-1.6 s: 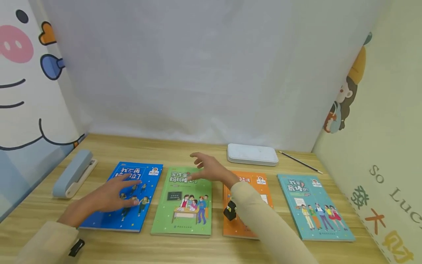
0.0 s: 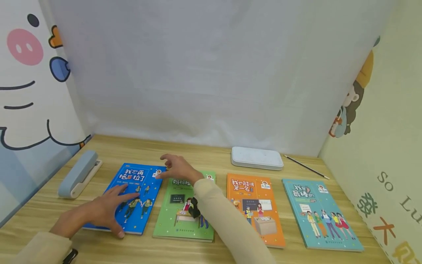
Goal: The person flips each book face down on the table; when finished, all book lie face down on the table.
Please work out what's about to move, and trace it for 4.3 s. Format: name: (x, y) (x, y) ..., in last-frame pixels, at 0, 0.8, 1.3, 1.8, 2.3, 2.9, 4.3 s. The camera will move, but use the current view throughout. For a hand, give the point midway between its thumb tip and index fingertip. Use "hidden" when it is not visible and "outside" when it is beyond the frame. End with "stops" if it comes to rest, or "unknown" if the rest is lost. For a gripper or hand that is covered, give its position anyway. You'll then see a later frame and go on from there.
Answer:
blue book: (130, 197) (130, 197) (130, 197) (129, 195) (129, 195) (129, 194) (141, 172)
left hand: (136, 208) (136, 209) (136, 209) (136, 209) (136, 209) (136, 208) (153, 190)
right hand: (159, 165) (155, 166) (155, 161) (158, 154) (155, 164) (156, 162) (172, 147)

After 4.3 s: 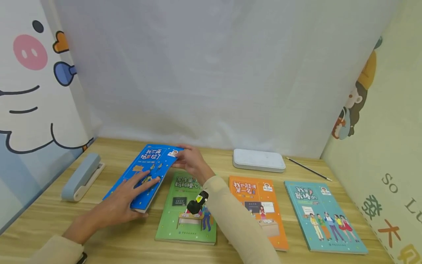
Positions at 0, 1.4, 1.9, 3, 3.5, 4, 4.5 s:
blue book: (144, 175) (152, 163) (152, 160) (150, 147) (143, 152) (137, 152) (137, 154)
left hand: (156, 192) (148, 175) (142, 167) (137, 150) (128, 146) (118, 142) (119, 142)
right hand: (174, 149) (174, 147) (172, 143) (174, 139) (174, 143) stops

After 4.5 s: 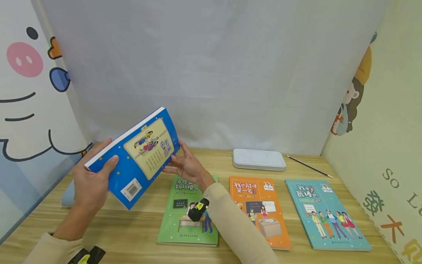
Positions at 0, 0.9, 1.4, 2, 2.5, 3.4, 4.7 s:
blue book: (136, 158) (144, 160) (146, 162) (146, 169) (142, 176) (135, 187) (126, 199)
left hand: (118, 146) (130, 148) (131, 152) (130, 164) (128, 171) (122, 183) (113, 198)
right hand: (172, 145) (175, 148) (176, 150) (178, 150) (176, 153) (169, 162) (160, 171)

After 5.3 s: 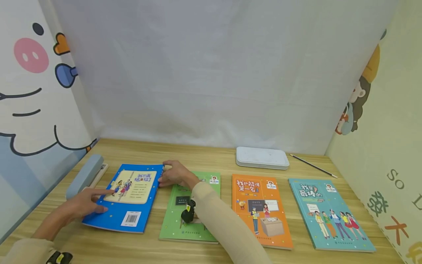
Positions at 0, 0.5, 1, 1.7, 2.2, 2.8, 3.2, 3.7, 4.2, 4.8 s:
left hand: (115, 195) (114, 196) (113, 195) (162, 189) (181, 206) (187, 221) stops
right hand: (161, 168) (162, 169) (168, 163) (201, 158) (214, 160) (214, 165) (213, 165) (212, 165) (211, 167) (208, 173)

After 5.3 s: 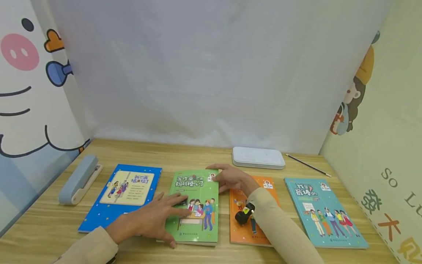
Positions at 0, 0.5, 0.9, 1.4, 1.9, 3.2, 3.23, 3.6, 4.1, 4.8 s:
green book: (191, 204) (193, 200) (191, 192) (189, 184) (187, 183) (197, 168) (197, 168) (197, 168) (194, 164) (190, 166)
left hand: (186, 222) (187, 216) (192, 205) (204, 208) (202, 199) (192, 174) (191, 174) (188, 171) (183, 165) (177, 159)
right hand: (207, 170) (210, 164) (211, 158) (213, 155) (213, 155) (213, 149) (213, 149) (213, 148) (221, 140) (218, 148)

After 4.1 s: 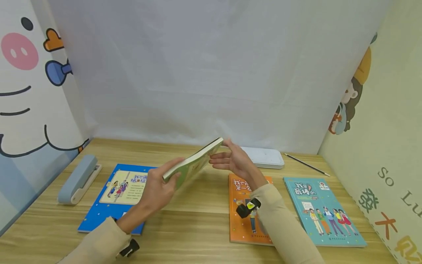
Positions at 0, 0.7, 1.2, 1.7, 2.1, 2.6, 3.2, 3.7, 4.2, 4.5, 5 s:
green book: (193, 164) (190, 166) (186, 164) (181, 160) (183, 162) (186, 162) (193, 166) (193, 175) (192, 184) (192, 190) (190, 199)
left hand: (182, 165) (176, 159) (170, 156) (165, 150) (164, 151) (167, 151) (172, 158) (175, 169) (174, 180) (174, 188) (172, 198)
right hand: (220, 140) (218, 148) (214, 150) (213, 149) (210, 151) (213, 150) (219, 150) (218, 153) (215, 156) (214, 161) (212, 169)

